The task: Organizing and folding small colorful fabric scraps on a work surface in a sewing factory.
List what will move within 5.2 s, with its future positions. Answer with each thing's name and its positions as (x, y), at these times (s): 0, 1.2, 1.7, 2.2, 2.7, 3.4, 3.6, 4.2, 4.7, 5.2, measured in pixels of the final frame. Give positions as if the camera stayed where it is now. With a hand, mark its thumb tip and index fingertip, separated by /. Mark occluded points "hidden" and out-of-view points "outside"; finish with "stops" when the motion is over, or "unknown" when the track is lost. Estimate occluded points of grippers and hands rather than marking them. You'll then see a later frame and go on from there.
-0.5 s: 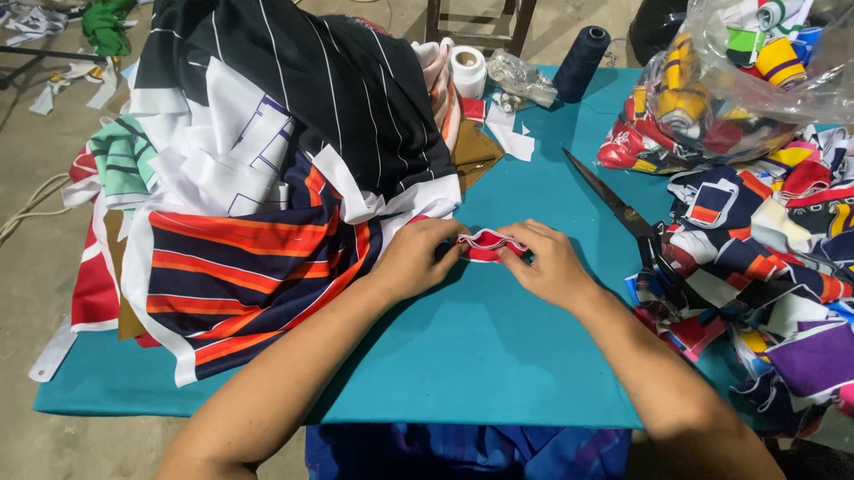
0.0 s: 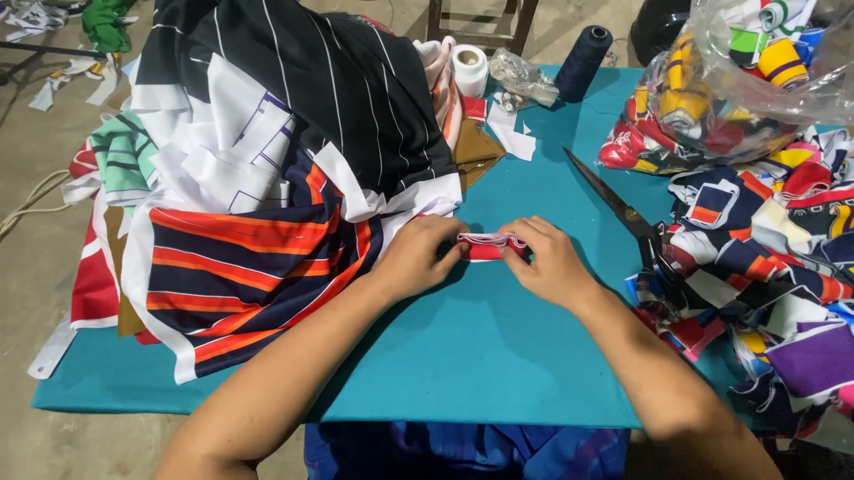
red fabric strip with white edges: (488, 248) (484, 271) (480, 275) (479, 275) (479, 270) (482, 270) (481, 270) (483, 267) (484, 261) (482, 258)
left hand: (462, 246)/(471, 236) (482, 254)/(484, 247) (480, 258)/(482, 251) (479, 256)/(485, 245) (477, 257)/(483, 244) (468, 253)/(474, 243) (463, 251)/(473, 242) (474, 256)/(477, 243) (478, 257)/(480, 244) (471, 249)/(479, 237)
right hand: (504, 247)/(495, 237) (488, 261)/(486, 256) (489, 264)/(484, 252) (493, 255)/(488, 249) (492, 253)/(489, 240) (494, 252)/(488, 237) (499, 254)/(489, 245) (502, 254)/(481, 249) (490, 257)/(489, 242) (496, 251)/(489, 240)

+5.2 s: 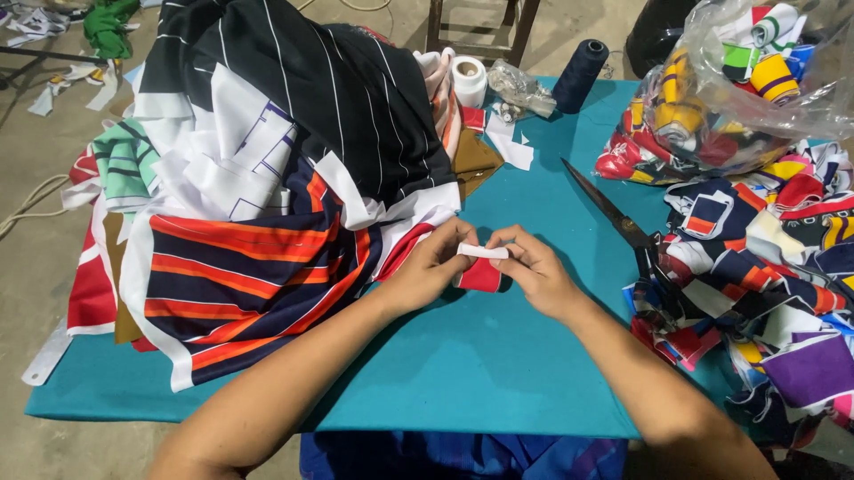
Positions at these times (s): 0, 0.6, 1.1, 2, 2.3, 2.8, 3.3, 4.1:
red fabric strip with white edges: (482, 267) (480, 261) (479, 258) (488, 261) (493, 254) (511, 247) (506, 244) (503, 252)
left hand: (471, 258)/(479, 246) (479, 264)/(477, 244) (479, 265)/(484, 248) (486, 276)/(488, 255) (487, 263)/(492, 244) (499, 258)/(516, 241) (499, 253)/(516, 225) (494, 260)/(498, 239)
right hand: (496, 260)/(489, 249) (486, 265)/(485, 247) (488, 263)/(487, 246) (493, 273)/(488, 256) (492, 266)/(491, 249) (500, 259)/(500, 248) (504, 251)/(507, 253) (505, 243)/(501, 224)

